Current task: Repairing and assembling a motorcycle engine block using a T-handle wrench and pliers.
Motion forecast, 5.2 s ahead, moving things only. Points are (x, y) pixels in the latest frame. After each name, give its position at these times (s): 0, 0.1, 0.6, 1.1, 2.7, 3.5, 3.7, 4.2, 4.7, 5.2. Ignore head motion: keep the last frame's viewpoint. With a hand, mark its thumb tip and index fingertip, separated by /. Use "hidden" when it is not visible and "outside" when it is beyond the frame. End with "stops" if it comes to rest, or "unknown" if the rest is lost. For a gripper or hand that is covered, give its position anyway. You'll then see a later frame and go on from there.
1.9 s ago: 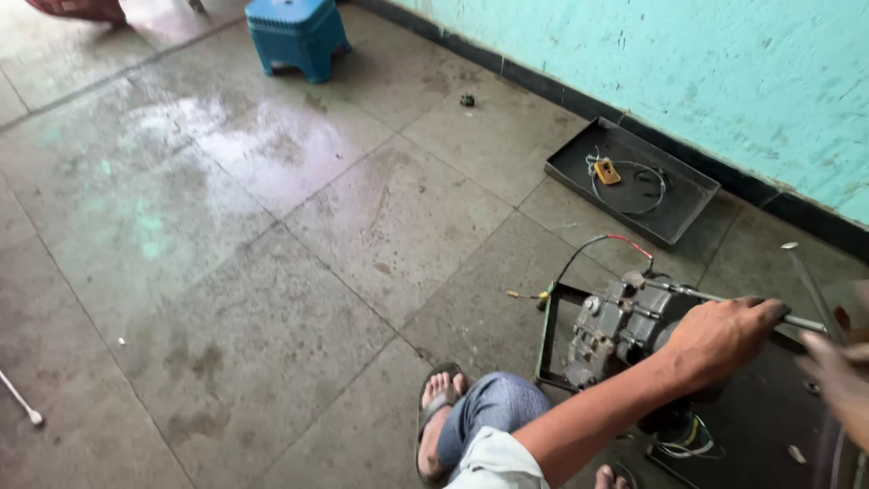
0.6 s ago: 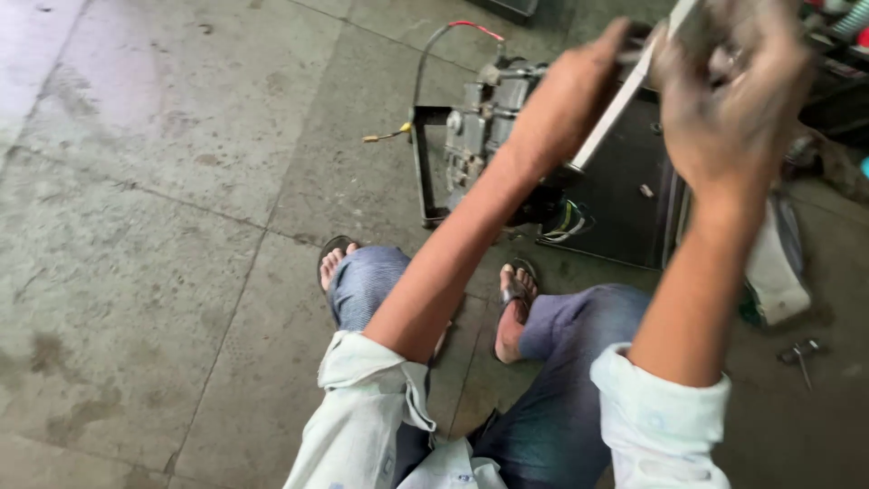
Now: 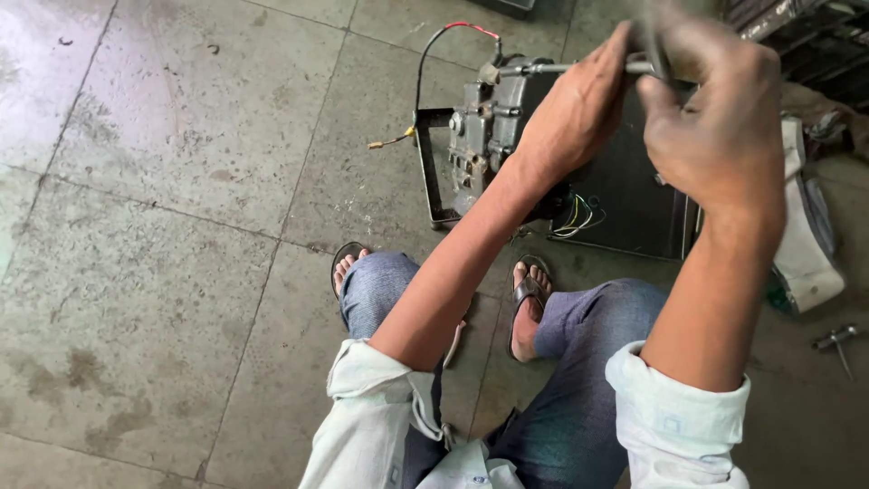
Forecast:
steel T-handle socket wrench: (630, 67) (630, 68) (631, 55) (665, 61) hidden hidden hidden outside (469, 19) (481, 20)
left hand: (635, 91)/(639, 29) (621, 100)/(635, 38) (634, 95)/(627, 47) (647, 111)/(650, 41) (623, 55)/(615, 43) unknown
right hand: (677, 83)/(638, 54) (674, 81)/(633, 57) (643, 119)/(615, 96) unknown

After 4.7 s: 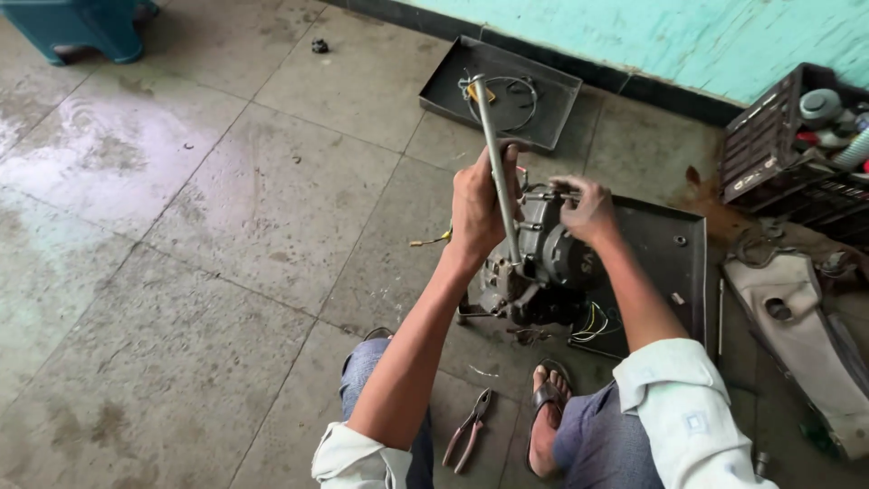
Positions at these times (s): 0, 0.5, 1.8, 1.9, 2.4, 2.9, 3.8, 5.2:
steel T-handle socket wrench: (497, 170) (506, 170) (483, 188) (483, 188) (488, 180) (502, 173) (585, 226) (638, 273)
left hand: (519, 148)/(521, 149) (525, 157)/(535, 152) (500, 154)/(507, 129) (499, 154)/(507, 129) (503, 148)/(512, 123) (509, 155)/(510, 123) (640, 243)/(628, 237) (605, 274)/(594, 265)
right hand: (562, 197)/(552, 182) (556, 198)/(547, 199) (718, 295)/(717, 290) (733, 289)/(735, 281) (588, 230)/(587, 229) (526, 228)/(530, 217) (637, 239)/(631, 230) (678, 280)/(668, 276)

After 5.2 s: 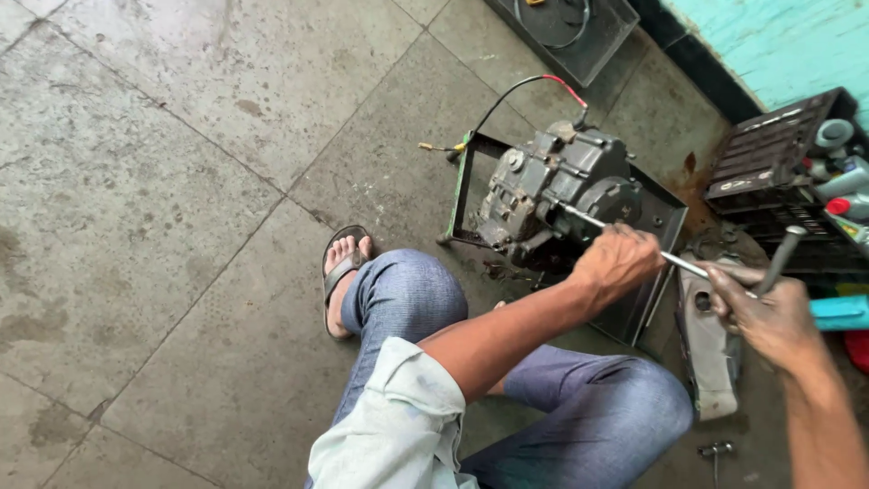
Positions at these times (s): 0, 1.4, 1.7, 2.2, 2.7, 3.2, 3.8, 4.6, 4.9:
steel T-handle socket wrench: (676, 261) (683, 265) (679, 259) (670, 273) (683, 267) (679, 269) (664, 278) (685, 296) (673, 290)
left hand: (641, 251)/(631, 239) (637, 247)/(631, 252) (635, 245)/(629, 243) (629, 249)/(625, 247) (625, 250)/(623, 253) (633, 258)/(634, 253) (622, 269)/(626, 264) (647, 289)/(666, 270) (643, 282)/(645, 271)
right hand: (719, 281)/(704, 273) (742, 329)/(709, 291) (753, 284)/(706, 253) (733, 349)/(695, 277) (754, 247)/(749, 199) (788, 230)/(793, 199) (802, 268)/(798, 234) (710, 319)/(700, 295) (701, 307)/(691, 290)

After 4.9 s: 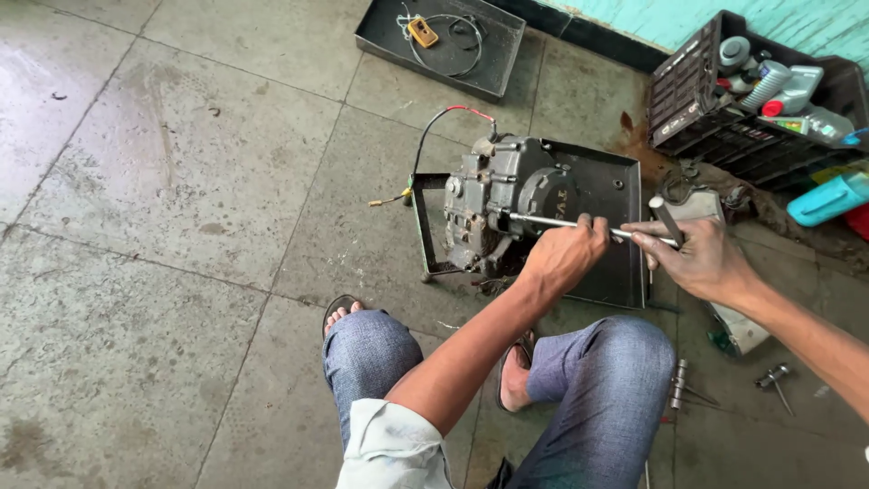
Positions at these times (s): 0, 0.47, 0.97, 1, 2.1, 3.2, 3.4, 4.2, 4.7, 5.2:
steel T-handle socket wrench: (615, 232) (616, 232) (618, 227) (617, 227) (605, 211) (605, 218) (601, 227) (597, 240) (600, 228) (586, 205)
left hand: (589, 236)/(587, 226) (584, 239)/(592, 215) (585, 235)/(592, 211) (586, 235)/(594, 211) (576, 225)/(577, 206) (572, 229)/(575, 213) (569, 239)/(578, 217) (560, 242)/(568, 219) (561, 239)/(567, 217) (554, 225)/(561, 200)
right hand: (641, 237)/(628, 226) (640, 241)/(629, 229) (643, 230)/(630, 225) (642, 229)/(629, 225) (678, 213)/(695, 220) (689, 223)/(699, 211) (677, 240)/(637, 212) (672, 196)/(665, 193) (682, 201)/(654, 177) (664, 210)/(658, 229)

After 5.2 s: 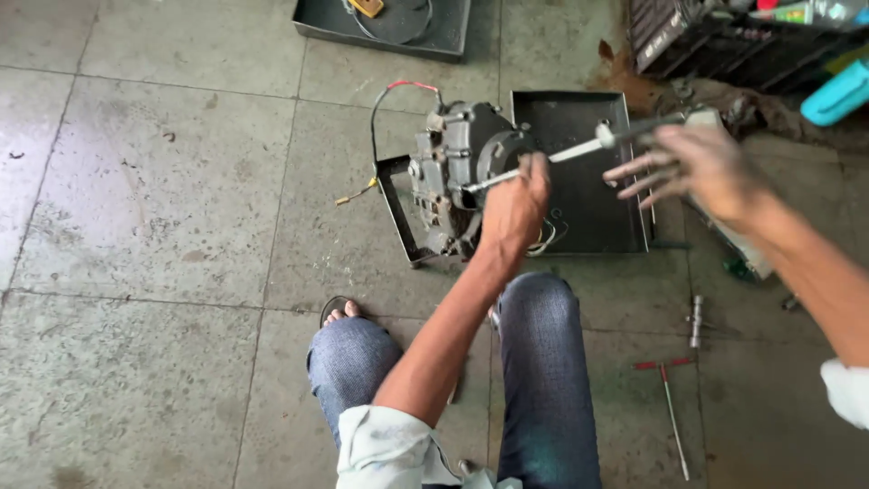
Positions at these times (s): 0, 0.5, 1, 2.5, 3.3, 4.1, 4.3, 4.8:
steel T-handle socket wrench: (563, 155) (588, 178) (583, 170) (582, 182) (584, 176) (551, 147) (480, 145) (429, 124)
left hand: (532, 183)/(536, 154) (562, 194)/(563, 176) (560, 183)/(562, 166) (569, 174)/(561, 166) (584, 165)/(567, 164) (553, 153)/(553, 113) (501, 122)/(496, 106) (441, 79)/(450, 94)
right hand: (645, 147)/(646, 167) (645, 128)/(645, 90) (631, 170)/(618, 145) (672, 265)/(624, 249) (669, 270)/(647, 255) (510, 176)/(527, 163) (478, 183)/(484, 156) (471, 185)/(465, 180)

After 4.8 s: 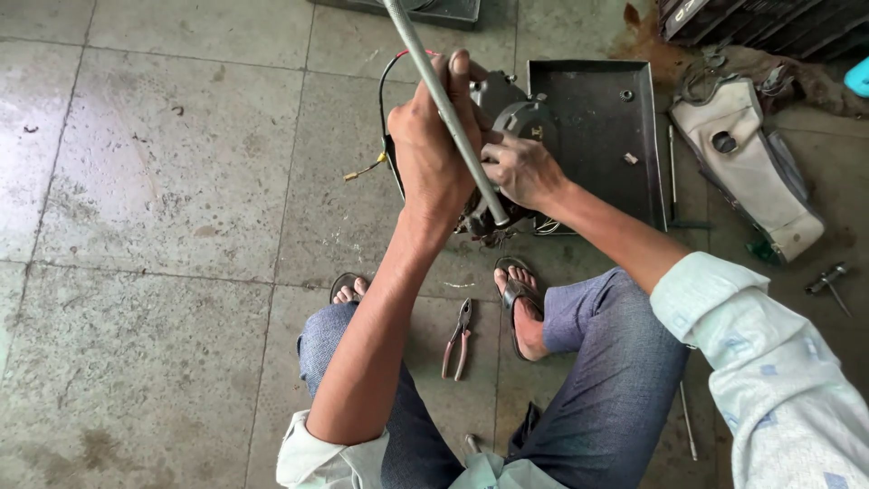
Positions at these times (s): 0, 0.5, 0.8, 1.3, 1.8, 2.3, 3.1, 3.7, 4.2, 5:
steel T-handle socket wrench: (445, 109) (434, 99) (436, 99) (430, 99) (409, 98) (428, 101) (510, 122) (603, 120) (596, 118) (595, 115)
left hand: (461, 58)/(470, 75) (453, 55)/(464, 75) (454, 52)/(465, 72) (447, 51)/(464, 66) (438, 51)/(456, 68) (457, 65)/(466, 89) (545, 131)/(544, 103) (513, 108)/(518, 110) (552, 119)/(551, 130) (554, 116)/(550, 128)
right hand: (487, 170)/(481, 165) (479, 165)/(484, 161) (487, 162)/(478, 160) (488, 170)/(486, 158) (667, 225)/(669, 217) (667, 223)/(679, 200) (566, 119)/(569, 122) (633, 101)/(632, 119) (643, 97)/(636, 105) (633, 93)/(616, 106)

